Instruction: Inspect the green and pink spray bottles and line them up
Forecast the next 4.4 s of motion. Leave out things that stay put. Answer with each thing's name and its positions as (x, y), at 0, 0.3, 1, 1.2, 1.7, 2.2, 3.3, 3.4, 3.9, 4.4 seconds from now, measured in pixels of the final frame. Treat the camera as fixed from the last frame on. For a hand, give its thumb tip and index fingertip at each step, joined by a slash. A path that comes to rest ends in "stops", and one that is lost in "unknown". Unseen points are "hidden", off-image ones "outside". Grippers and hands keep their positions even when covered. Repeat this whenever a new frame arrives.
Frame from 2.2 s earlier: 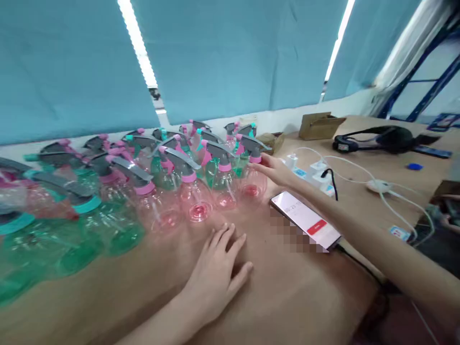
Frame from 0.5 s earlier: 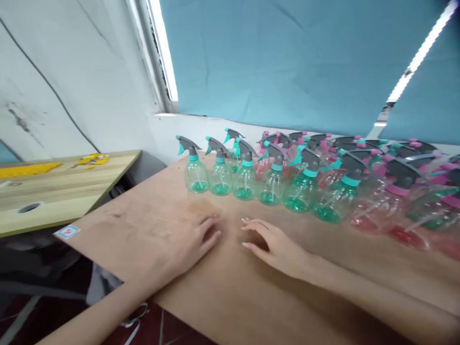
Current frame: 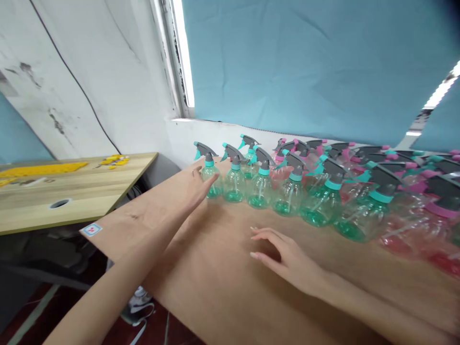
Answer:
green spray bottle with grey and teal trigger: (211, 177) (209, 179) (282, 229) (343, 251) outside outside outside outside outside outside
left hand: (211, 174)/(206, 169) (209, 175)/(206, 170) (288, 239)/(269, 207) (353, 270)/(326, 227) outside/(442, 251) (400, 303)/(401, 259) (384, 295)/(386, 262) (385, 295)/(386, 262) (385, 297)/(379, 265) (388, 299)/(379, 264)
right hand: (256, 256)/(253, 244) (259, 262)/(256, 250) (289, 243)/(288, 210) (332, 236)/(328, 205) outside/(451, 232) outside unknown

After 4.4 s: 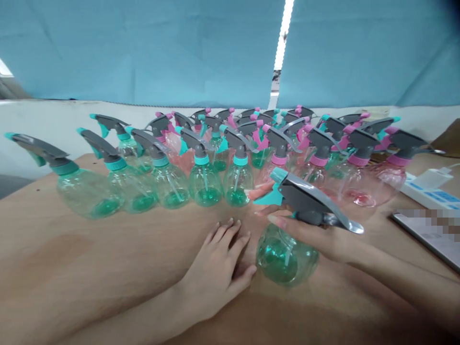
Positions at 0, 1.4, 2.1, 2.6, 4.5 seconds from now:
right hand: (267, 220)/(263, 228) (274, 221)/(262, 216) (271, 222)/(263, 225) (272, 220)/(271, 230) unknown

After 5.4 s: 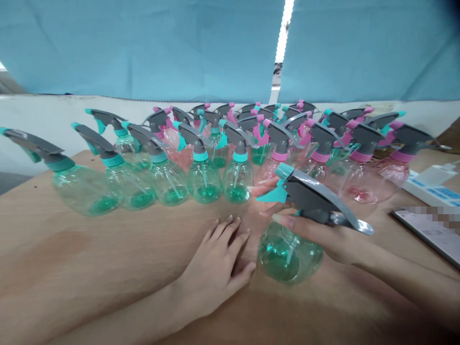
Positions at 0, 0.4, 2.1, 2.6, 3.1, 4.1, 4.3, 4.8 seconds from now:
right hand: (274, 217)/(257, 199) (274, 218)/(257, 197) (289, 224)/(302, 228) (282, 211)/(268, 200) (279, 212)/(265, 198) (285, 217)/(264, 202) (287, 218)/(275, 222) (288, 221)/(296, 220)

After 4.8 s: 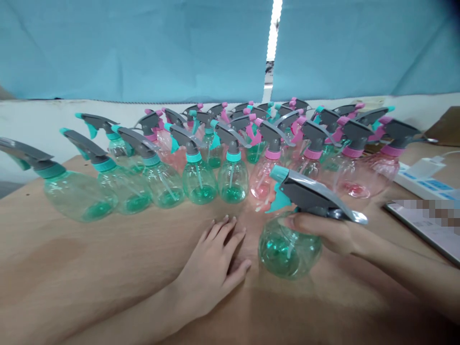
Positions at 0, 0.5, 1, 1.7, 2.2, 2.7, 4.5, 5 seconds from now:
green spray bottle with grey and teal trigger: (293, 233) (290, 231) (284, 232) (238, 248) (116, 303) outside (18, 203) (18, 203)
green spray bottle with grey and teal trigger: (73, 189) (73, 189) (73, 189) (73, 189) (73, 189) (73, 189) (57, 232) (135, 286)
left hand: (247, 261)/(246, 232) (247, 260)/(245, 232) (248, 266)/(248, 230) (245, 293)/(225, 233) (140, 338)/(105, 271) outside outside (127, 344)/(109, 268)
right hand: (281, 220)/(289, 218) (273, 209)/(255, 204) (264, 205)/(253, 180) (212, 215)/(211, 193) (13, 310)/(46, 259) outside outside outside/(53, 257)

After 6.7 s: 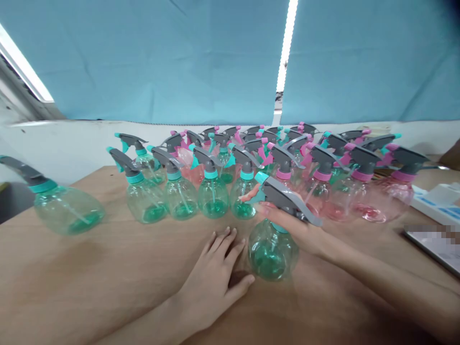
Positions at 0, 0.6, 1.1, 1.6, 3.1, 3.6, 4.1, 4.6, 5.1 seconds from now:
right hand: (257, 207)/(253, 205) (259, 211)/(249, 201) (259, 209)/(254, 208) (262, 209)/(258, 212) (260, 214)/(249, 205) (262, 217)/(253, 216) (261, 214)/(254, 216) (264, 214)/(257, 220) (265, 211)/(262, 210)

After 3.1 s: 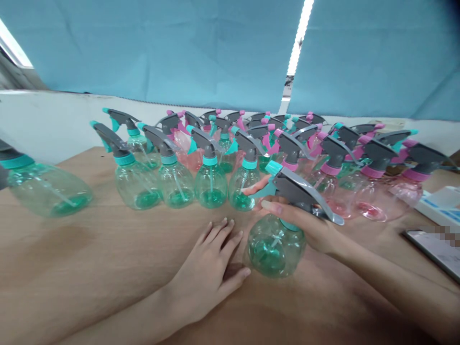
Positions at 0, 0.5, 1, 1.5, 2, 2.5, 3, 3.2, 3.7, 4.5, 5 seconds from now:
right hand: (264, 206)/(251, 196) (266, 210)/(254, 208) (264, 207)/(256, 208) (267, 207)/(258, 212) (269, 204)/(265, 202) (272, 204)/(264, 202) (264, 213)/(262, 204) (260, 214)/(254, 205) (261, 215)/(251, 190) (263, 216)/(249, 193) (273, 219)/(271, 208)

